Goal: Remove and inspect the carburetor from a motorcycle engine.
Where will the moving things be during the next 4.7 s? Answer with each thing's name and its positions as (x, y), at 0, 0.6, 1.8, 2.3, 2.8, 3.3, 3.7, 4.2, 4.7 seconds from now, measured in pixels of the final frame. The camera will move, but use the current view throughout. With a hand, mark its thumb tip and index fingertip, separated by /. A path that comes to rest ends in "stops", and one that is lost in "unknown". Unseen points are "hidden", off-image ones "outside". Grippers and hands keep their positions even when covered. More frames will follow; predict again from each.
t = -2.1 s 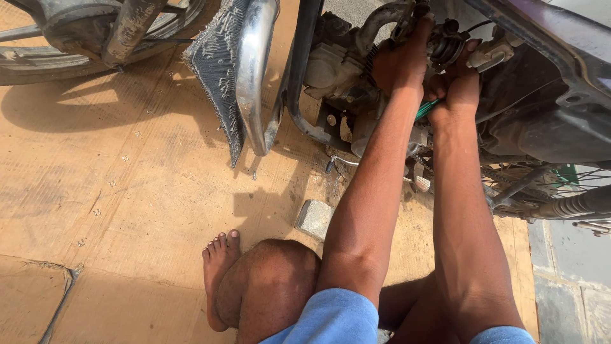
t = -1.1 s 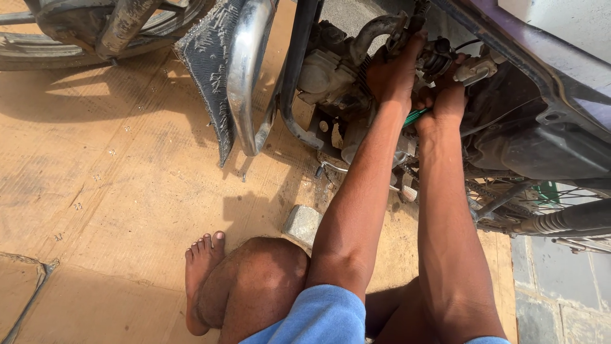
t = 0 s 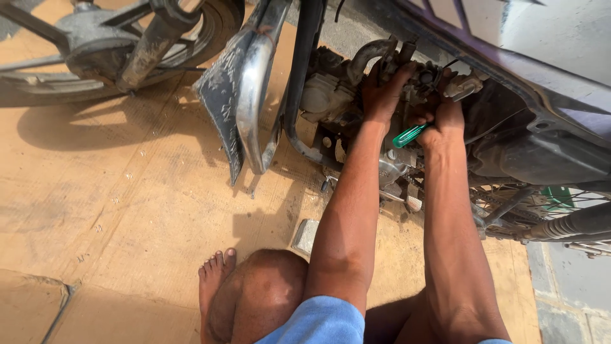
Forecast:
left hand: (414, 66)/(397, 60) (412, 73)/(409, 65) (410, 61)/(403, 65) (409, 52)/(405, 70) (413, 56)/(401, 68) (411, 66)/(404, 63) (417, 59)/(402, 81) (412, 66)/(408, 73) (416, 64)/(412, 62)
right hand: (454, 74)/(436, 85) (454, 82)/(437, 98) (457, 71)/(441, 88) (455, 69)/(439, 81) (454, 72)/(431, 83) (454, 79)/(436, 92) (456, 78)/(440, 94) (461, 77)/(444, 94) (453, 87)/(440, 100)

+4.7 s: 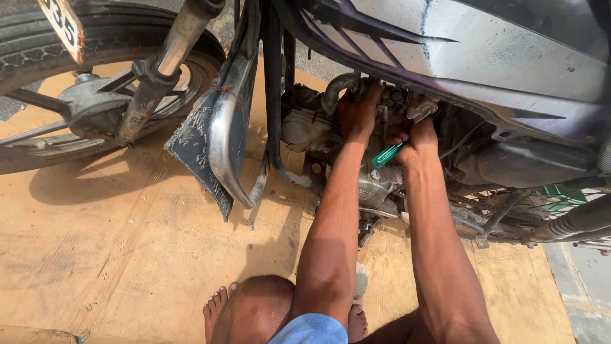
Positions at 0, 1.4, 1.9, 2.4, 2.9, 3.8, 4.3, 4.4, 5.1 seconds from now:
metal carburetor: (394, 100) (393, 103) (395, 102) (393, 101) (390, 104) (391, 102) (396, 106) (397, 106) (384, 122)
left hand: (378, 83)/(375, 80) (380, 75)/(379, 87) (385, 78)/(378, 76) (381, 74)/(377, 80) (384, 79)/(383, 83) (384, 84)/(382, 73) (393, 89)/(393, 82) (393, 90)/(392, 81) unknown
right hand: (418, 97)/(408, 111) (412, 105)/(394, 108) (411, 102)/(394, 116) (414, 106)/(395, 113) (417, 109)/(412, 113) (410, 109)/(408, 111) (415, 97)/(405, 105) (417, 94)/(407, 103) (379, 142)/(376, 150)

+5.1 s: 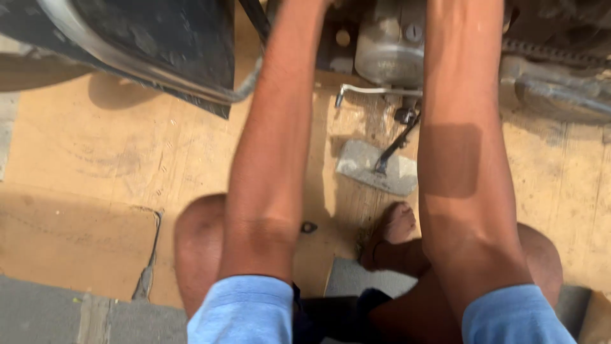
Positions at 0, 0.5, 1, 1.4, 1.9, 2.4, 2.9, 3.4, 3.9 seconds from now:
metal carburetor: outside outside (341, 5) (351, 41) (344, 81) (369, 120) (373, 122) (372, 43) (378, 23)
green-handled screwdriver: outside outside (416, 4) (399, 62) (404, 87) (429, 97) (430, 102) (424, 61) (459, 9)
carburetor flange gasket: (308, 227) (308, 227) (308, 227) (308, 227) (308, 227) (308, 227) (309, 224) (313, 178) (321, 67)
right hand: outside outside outside (366, 6)/(377, 23) (348, 60)/(361, 61) (364, 116)/(378, 105) (376, 142)/(378, 95) (368, 64)/(386, 2) (373, 54)/outside

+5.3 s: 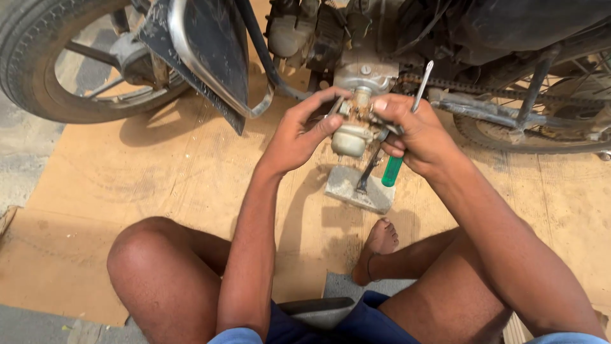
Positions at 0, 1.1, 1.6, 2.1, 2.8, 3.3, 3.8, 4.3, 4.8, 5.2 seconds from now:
metal carburetor: (356, 124) (304, 180) (343, 162) (388, 176) (396, 176) (394, 177) (400, 176) (402, 176) (402, 171) (406, 168)
green-handled screwdriver: (403, 141) (339, 244) stops
carburetor flange gasket: (335, 109) (271, 163) (306, 142) (460, 169) (522, 169) (536, 163) (466, 142) (430, 150) (425, 150) (416, 155)
left hand: (341, 119)/(350, 97) (283, 174)/(294, 169) (335, 153)/(336, 138) (383, 177)/(382, 149) (373, 178)/(370, 170) (372, 182)/(368, 173) (377, 188)/(378, 173) (377, 190)/(379, 179) (379, 189)/(379, 177) (375, 186)/(375, 174)
right hand: (379, 103)/(369, 112) (318, 165)/(311, 174) (355, 144)/(340, 153) (384, 162)/(390, 165) (396, 166)/(394, 170) (401, 168)/(395, 166) (412, 175)/(395, 160) (415, 181)/(400, 158) (413, 179)/(402, 154) (396, 185)/(415, 160)

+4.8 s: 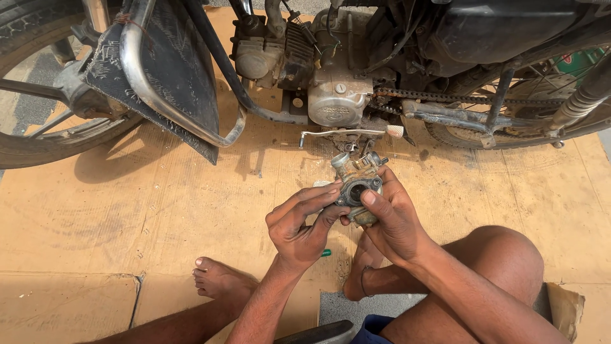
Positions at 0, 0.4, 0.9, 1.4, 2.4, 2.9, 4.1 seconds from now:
metal carburetor: (360, 185) (363, 181) (389, 179) (410, 191) (396, 198) (403, 180) (417, 181)
carburetor flange gasket: (359, 192) (349, 195) (363, 189) (389, 197) (378, 207) (385, 188) (398, 189)
small metal bolt: (260, 174) (260, 174) (260, 174) (260, 174) (264, 186) (320, 197) (349, 182)
left hand: (338, 206)/(336, 195) (333, 205)/(332, 191) (319, 185)/(323, 176) (281, 251)/(273, 248) (266, 186)/(259, 186) (320, 188)/(318, 195) (386, 191)/(383, 178)
right hand: (370, 194)/(359, 165) (355, 201)/(373, 171) (360, 198)/(417, 164) (388, 206)/(444, 188) (380, 213)/(420, 187) (391, 194)/(423, 173) (405, 202)/(436, 171)

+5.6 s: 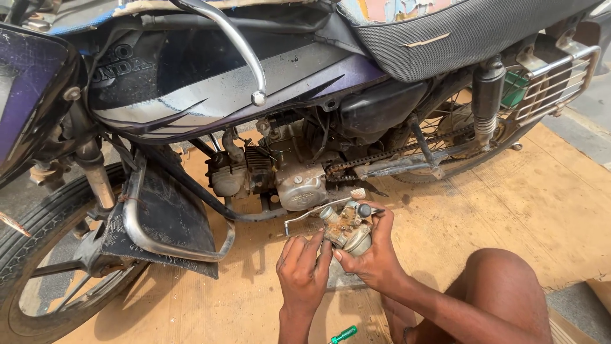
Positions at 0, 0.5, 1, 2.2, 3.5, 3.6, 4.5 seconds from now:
metal carburetor: (347, 227) (345, 227) (347, 228) (322, 267) (325, 231) (326, 231) (322, 244)
left hand: (328, 244)/(321, 232) (327, 245)/(320, 234) (328, 246)/(322, 237) (308, 276)/(317, 251) (315, 235)/(316, 229) (316, 236)/(316, 228) (317, 251)/(313, 236)
right hand: (336, 250)/(363, 204) (334, 252)/(360, 205) (335, 250)/(363, 207) (314, 298)/(340, 263) (322, 234)/(328, 212) (322, 239)/(328, 212) (321, 261)/(321, 228)

